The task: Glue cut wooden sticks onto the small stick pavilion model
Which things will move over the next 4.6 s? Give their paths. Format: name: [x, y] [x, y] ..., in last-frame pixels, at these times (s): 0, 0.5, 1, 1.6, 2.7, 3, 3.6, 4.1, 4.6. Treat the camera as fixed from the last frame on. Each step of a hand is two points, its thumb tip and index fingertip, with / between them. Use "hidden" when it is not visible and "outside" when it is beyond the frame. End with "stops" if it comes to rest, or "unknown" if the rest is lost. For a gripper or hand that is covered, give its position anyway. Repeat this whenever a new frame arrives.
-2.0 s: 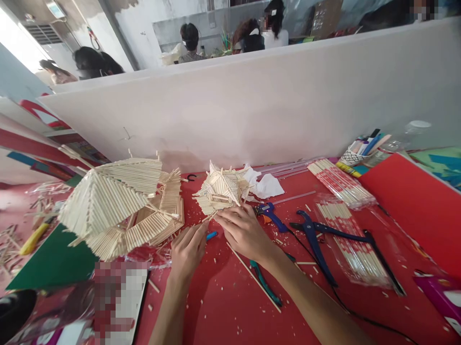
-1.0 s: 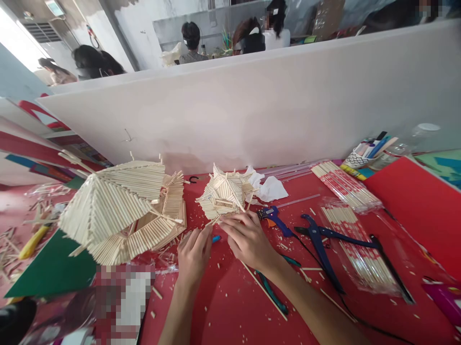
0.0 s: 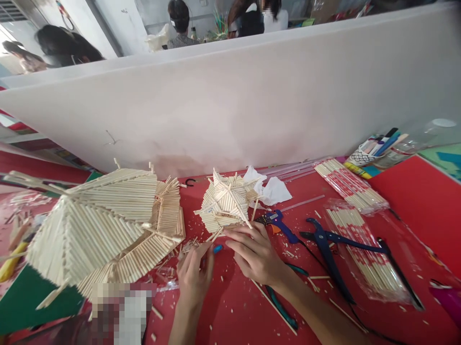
short wooden stick: [215, 235] [214, 235] [214, 241] [213, 241] [225, 249] [228, 248] [234, 250] stops
dark blue long-handled cutter: [326, 243] [326, 243] [326, 243] [326, 243] [335, 239] [303, 269] [264, 270] stops
teal-handled nippers: [281, 289] [281, 289] [281, 289] [281, 278] [276, 284] stops
left hand: [207, 248]/[212, 245] [207, 248]/[211, 245] [208, 251]/[210, 249] [208, 253]/[215, 241] [222, 258]/[229, 245] [224, 260]/[230, 248] [224, 260]/[236, 250] [222, 260]/[236, 250] [220, 260]/[235, 253]
right hand: [237, 246]/[225, 246] [282, 224]/[269, 227] [271, 288]/[271, 258] [283, 280]/[277, 264] [336, 248]/[340, 230] [315, 279]/[295, 257] [274, 274]/[263, 272] [273, 276]/[261, 272] [270, 274]/[268, 282]

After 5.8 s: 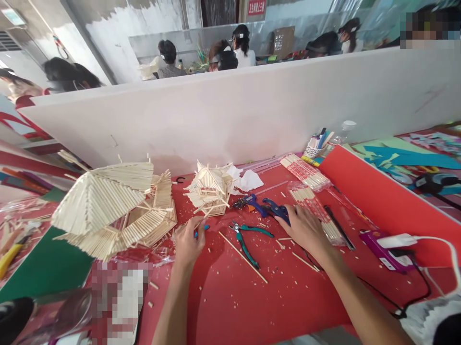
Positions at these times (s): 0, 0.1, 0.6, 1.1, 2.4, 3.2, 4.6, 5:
short wooden stick: [205, 217] [204, 214] [201, 209] [200, 209] [201, 210] [201, 209] [199, 212] [198, 212]
left hand: [202, 223]/[203, 220] [200, 221]/[201, 219] [196, 218]/[200, 218] [195, 218]/[199, 215] [199, 216]/[196, 214] [196, 218]/[197, 218] [197, 217]/[193, 217] [197, 217]/[192, 217]
right hand: [279, 217]/[286, 208] [280, 216]/[287, 208] [239, 217]/[232, 213] [211, 221]/[204, 210] [216, 216]/[203, 207] [215, 215]/[203, 206] [240, 222]/[234, 224] [243, 221]/[239, 223]

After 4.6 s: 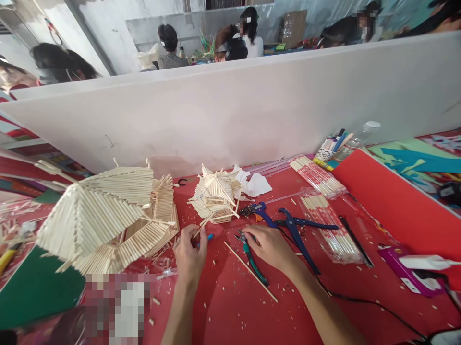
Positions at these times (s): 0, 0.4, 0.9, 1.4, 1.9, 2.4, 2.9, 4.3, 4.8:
light blue marker pen: [209, 238] [209, 238] [209, 238] [209, 238] [218, 238] [228, 238] [219, 245] [230, 225] [222, 221]
translucent marker cap: hidden hidden hidden hidden hidden [217, 231] [216, 244] [209, 251] [209, 251]
right hand: [248, 234]/[242, 235] [252, 233]/[247, 234] [242, 241]/[239, 243] [236, 249]/[235, 253] [209, 247]/[199, 242] [237, 248]/[223, 234] [220, 247]/[219, 251] [216, 232]/[208, 229] [213, 224]/[207, 223]

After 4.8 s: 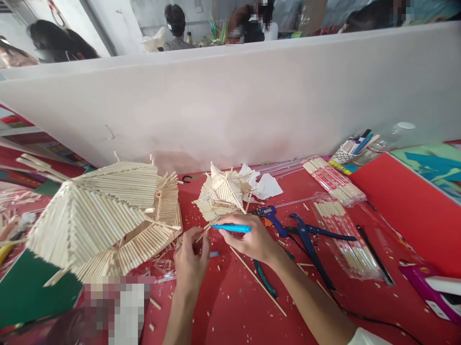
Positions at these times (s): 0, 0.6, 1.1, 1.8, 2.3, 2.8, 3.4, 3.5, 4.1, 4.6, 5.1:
short wooden stick: [207, 227] [207, 227] [207, 229] [206, 228] [206, 229] [206, 229] [205, 242] [210, 250] [218, 256] stops
light blue marker pen: [232, 228] [232, 229] [233, 228] [233, 228] [233, 228] [250, 244] [295, 325] [293, 330] outside outside outside
left hand: [204, 235]/[200, 232] [205, 235]/[200, 232] [204, 235]/[201, 231] [204, 235]/[200, 231] [204, 235]/[200, 231] [205, 235]/[200, 232] [202, 252]/[202, 244] [204, 257]/[205, 250] [212, 259]/[214, 255] [213, 261]/[215, 253] [213, 263]/[217, 255]
right hand: [222, 232]/[216, 230] [221, 233]/[215, 230] [222, 233]/[217, 231] [222, 231]/[215, 231] [222, 232]/[215, 231] [236, 241]/[229, 239] [262, 285]/[250, 276] [260, 284]/[249, 275] [254, 288]/[253, 283] [250, 289]/[248, 284] [242, 281]/[239, 279]

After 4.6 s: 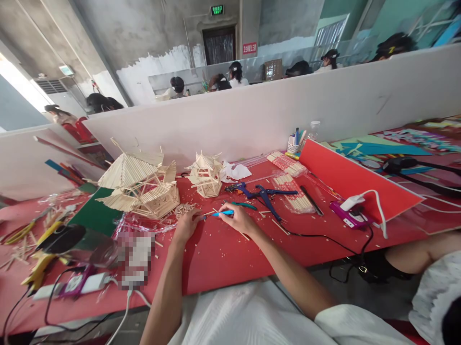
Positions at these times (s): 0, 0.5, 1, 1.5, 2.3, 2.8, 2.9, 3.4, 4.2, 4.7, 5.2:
short wooden stick: [205, 215] [205, 216] [202, 212] [208, 210] [208, 205] [204, 202] [207, 204] [216, 212] stops
light blue marker pen: [223, 213] [219, 221] [220, 215] [223, 215] [215, 219] [213, 222] [217, 233] stops
translucent marker cap: [202, 218] [202, 219] [205, 214] [212, 213] [214, 211] [213, 212] [210, 219] hidden hidden hidden hidden
left hand: [201, 216]/[203, 213] [201, 218]/[204, 214] [205, 213]/[205, 209] [206, 211]/[206, 208] [203, 207]/[203, 204] [201, 206]/[201, 203] [204, 208]/[204, 204] [216, 219]/[217, 214] [214, 218]/[215, 214] [213, 216]/[214, 213] [212, 213]/[211, 211]
right hand: [220, 215]/[220, 215] [218, 218]/[216, 217] [218, 213]/[218, 213] [215, 215]/[213, 214] [216, 216]/[207, 210] [213, 216]/[208, 205] [214, 213]/[211, 205] [220, 206]/[221, 204] [219, 208]/[223, 210] [222, 208]/[225, 211] [226, 205]/[228, 208]

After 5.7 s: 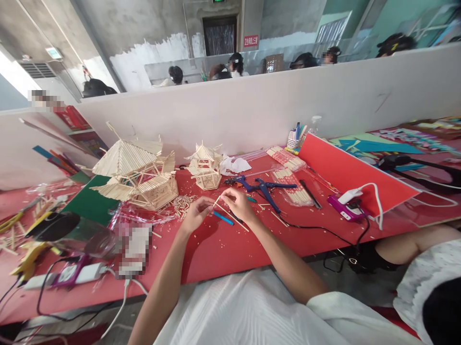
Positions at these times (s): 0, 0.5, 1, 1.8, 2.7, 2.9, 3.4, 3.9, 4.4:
right hand: [222, 196]/[222, 199] [224, 199]/[224, 201] [220, 202]/[221, 204] [226, 195]/[229, 199] [221, 196]/[223, 198] [224, 194]/[225, 196] [227, 204]/[227, 197] [262, 194]/[268, 181] [270, 191]/[278, 182]

